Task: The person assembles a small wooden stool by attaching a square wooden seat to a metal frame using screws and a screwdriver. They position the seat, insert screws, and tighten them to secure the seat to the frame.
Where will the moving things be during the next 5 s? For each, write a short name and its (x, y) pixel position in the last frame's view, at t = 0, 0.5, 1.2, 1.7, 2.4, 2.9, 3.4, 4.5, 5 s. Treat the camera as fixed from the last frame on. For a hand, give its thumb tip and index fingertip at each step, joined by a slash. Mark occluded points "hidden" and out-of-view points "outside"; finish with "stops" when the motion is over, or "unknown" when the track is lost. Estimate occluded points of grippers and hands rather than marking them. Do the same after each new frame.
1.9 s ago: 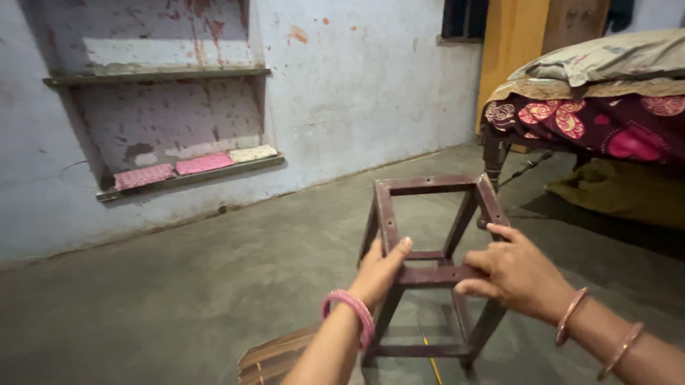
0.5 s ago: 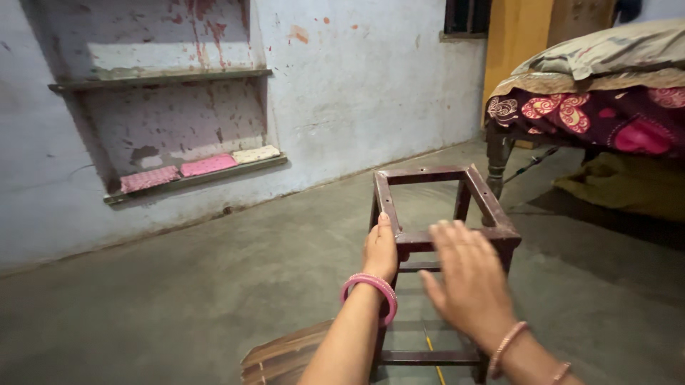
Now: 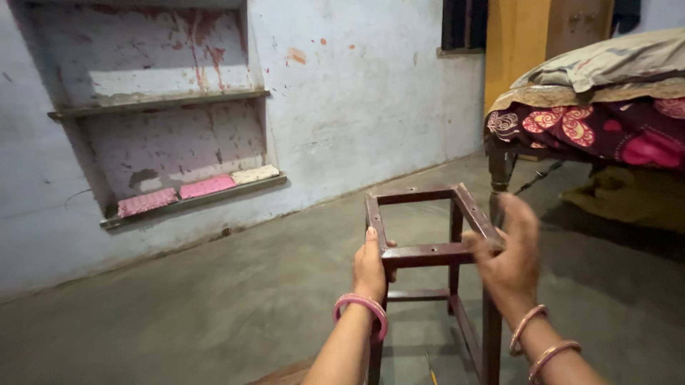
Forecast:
left hand: (368, 226)/(394, 245) (367, 214)/(387, 243) (392, 254)/(388, 264) (389, 328)/(381, 332) (384, 383)/(371, 372) (384, 332)/(371, 321) stops
right hand: (466, 235)/(506, 199) (474, 248)/(470, 251) (470, 322)/(476, 327) (473, 357)/(479, 362) (474, 374)/(487, 371) (476, 377)/(497, 374) outside/(460, 374) outside/(461, 378) outside/(509, 371)

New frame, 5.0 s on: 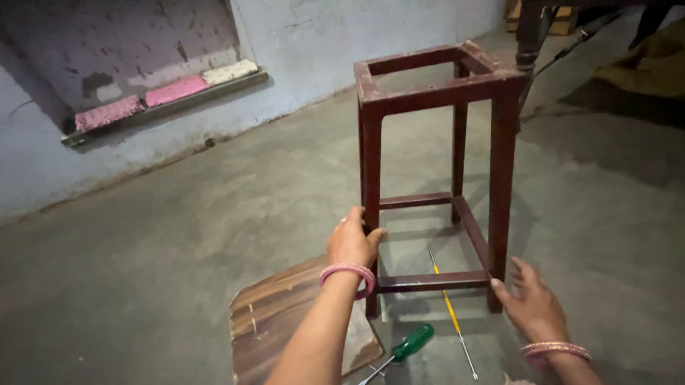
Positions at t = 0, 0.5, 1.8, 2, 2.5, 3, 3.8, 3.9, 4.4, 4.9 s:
maroon metal stool frame: (439, 180) (436, 176) (430, 165) (404, 161) (337, 168) (311, 202) (212, 245) (208, 243) (290, 222) (201, 274)
left hand: (383, 232)/(362, 213) (381, 228)/(365, 221) (348, 261)/(323, 243) (302, 280)/(284, 273) (213, 274)/(224, 274) (82, 248)/(168, 249) outside outside/(12, 217) outside/(108, 268) outside
right hand: (495, 281)/(517, 261) (478, 244)/(482, 254) (471, 227)/(474, 256) (453, 222)/(456, 244) (441, 192)/(443, 216) (456, 40)/(410, 107) (435, 137)/(390, 149) (428, 151)/(383, 166) (466, 50)/(427, 87) outside/(356, 77)

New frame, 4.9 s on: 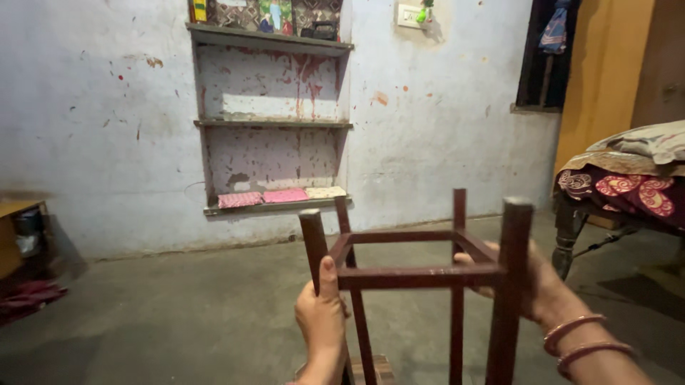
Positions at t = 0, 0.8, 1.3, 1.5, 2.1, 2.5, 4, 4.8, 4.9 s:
maroon metal stool frame: (412, 305) (406, 319) (438, 275) (436, 282) (420, 315) (417, 314) (373, 315) (357, 304) (357, 303)
left hand: (328, 260)/(339, 294) (326, 250)/(331, 285) (366, 357)/(360, 365) (373, 360)/(366, 364) (350, 271)/(349, 286) (354, 278)/(355, 291) (317, 307)/(317, 317) (305, 300)/(304, 305) (305, 300)/(302, 302)
right hand: (513, 225)/(470, 249) (483, 280)/(467, 305) (527, 240)/(499, 263) (529, 240)/(502, 264) (498, 253)/(480, 276) (492, 280)/(485, 295) outside outside outside

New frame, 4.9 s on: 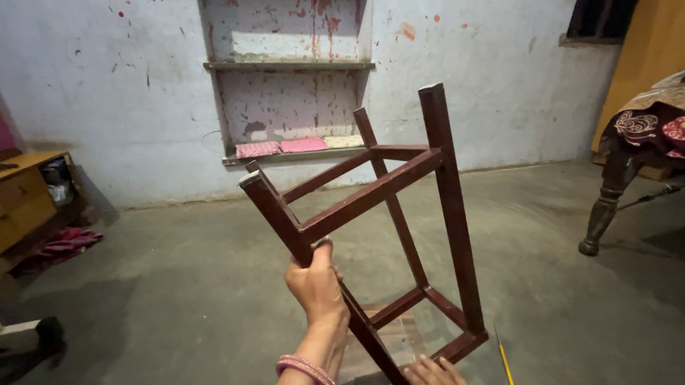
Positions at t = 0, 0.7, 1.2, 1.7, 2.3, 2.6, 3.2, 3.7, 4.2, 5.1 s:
maroon metal stool frame: (380, 246) (375, 243) (389, 266) (387, 275) (395, 272) (398, 275) (395, 270) (394, 262) stops
left hand: (326, 240)/(323, 242) (320, 243)/(318, 248) (341, 253)/(340, 262) (337, 262)/(335, 274) (349, 266)/(348, 270) (351, 268)/(350, 272) (348, 265)/(345, 277) (349, 244)/(349, 249) (355, 250)/(354, 254) (358, 260)/(357, 264)
right hand: outside/(411, 365) (466, 372)/(447, 342) (454, 288)/(476, 265) (440, 291)/(444, 277) (442, 301)/(448, 287) (442, 303)/(448, 291) (437, 302)/(443, 293) (435, 284)/(445, 272) (438, 283)/(448, 274) (440, 289)/(450, 281)

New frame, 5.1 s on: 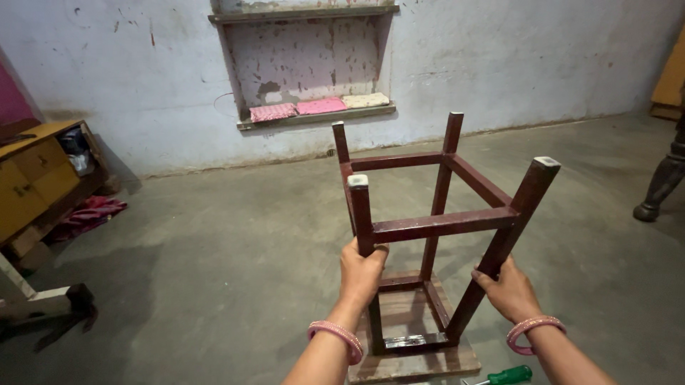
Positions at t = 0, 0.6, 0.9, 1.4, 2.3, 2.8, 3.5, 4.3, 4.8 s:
left hand: (384, 244)/(383, 247) (367, 331)/(357, 312) (379, 357)/(363, 328) (390, 356)/(372, 330) (378, 365)/(376, 341) (384, 368)/(376, 341) (385, 358)/(372, 345) (386, 361)/(376, 343) (396, 364)/(376, 342)
right hand: (476, 272)/(487, 263) (464, 326)/(484, 304) (461, 345)/(479, 323) (450, 333)/(460, 325) (453, 333)/(459, 327) (452, 332)/(460, 326) (457, 340)/(462, 331) (479, 361)/(480, 341) (484, 357)/(487, 335)

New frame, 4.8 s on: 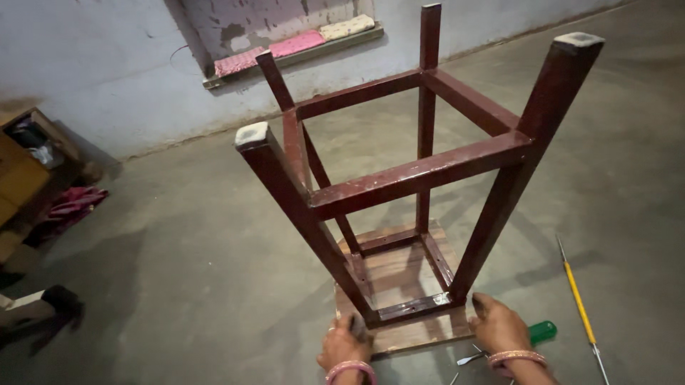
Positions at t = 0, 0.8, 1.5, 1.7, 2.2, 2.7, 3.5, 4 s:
square wooden seat board: (401, 289) (382, 291) (385, 290) (380, 291) (371, 295) stops
small metal screw: hidden hidden hidden (510, 381) (510, 381) (506, 384) (446, 342) (383, 312)
left hand: (372, 337)/(351, 315) (357, 348)/(339, 328) (350, 343)/(339, 331) (354, 355)/(348, 348) (385, 378)/(389, 338) (381, 381)/(389, 348) outside/(368, 353) outside/(373, 347)
right hand: (472, 320)/(477, 295) (453, 325)/(455, 294) (465, 315)/(459, 293) (487, 319)/(482, 308) (535, 359)/(527, 349) (515, 377)/(505, 371) (445, 347)/(446, 341) (387, 312)/(385, 307)

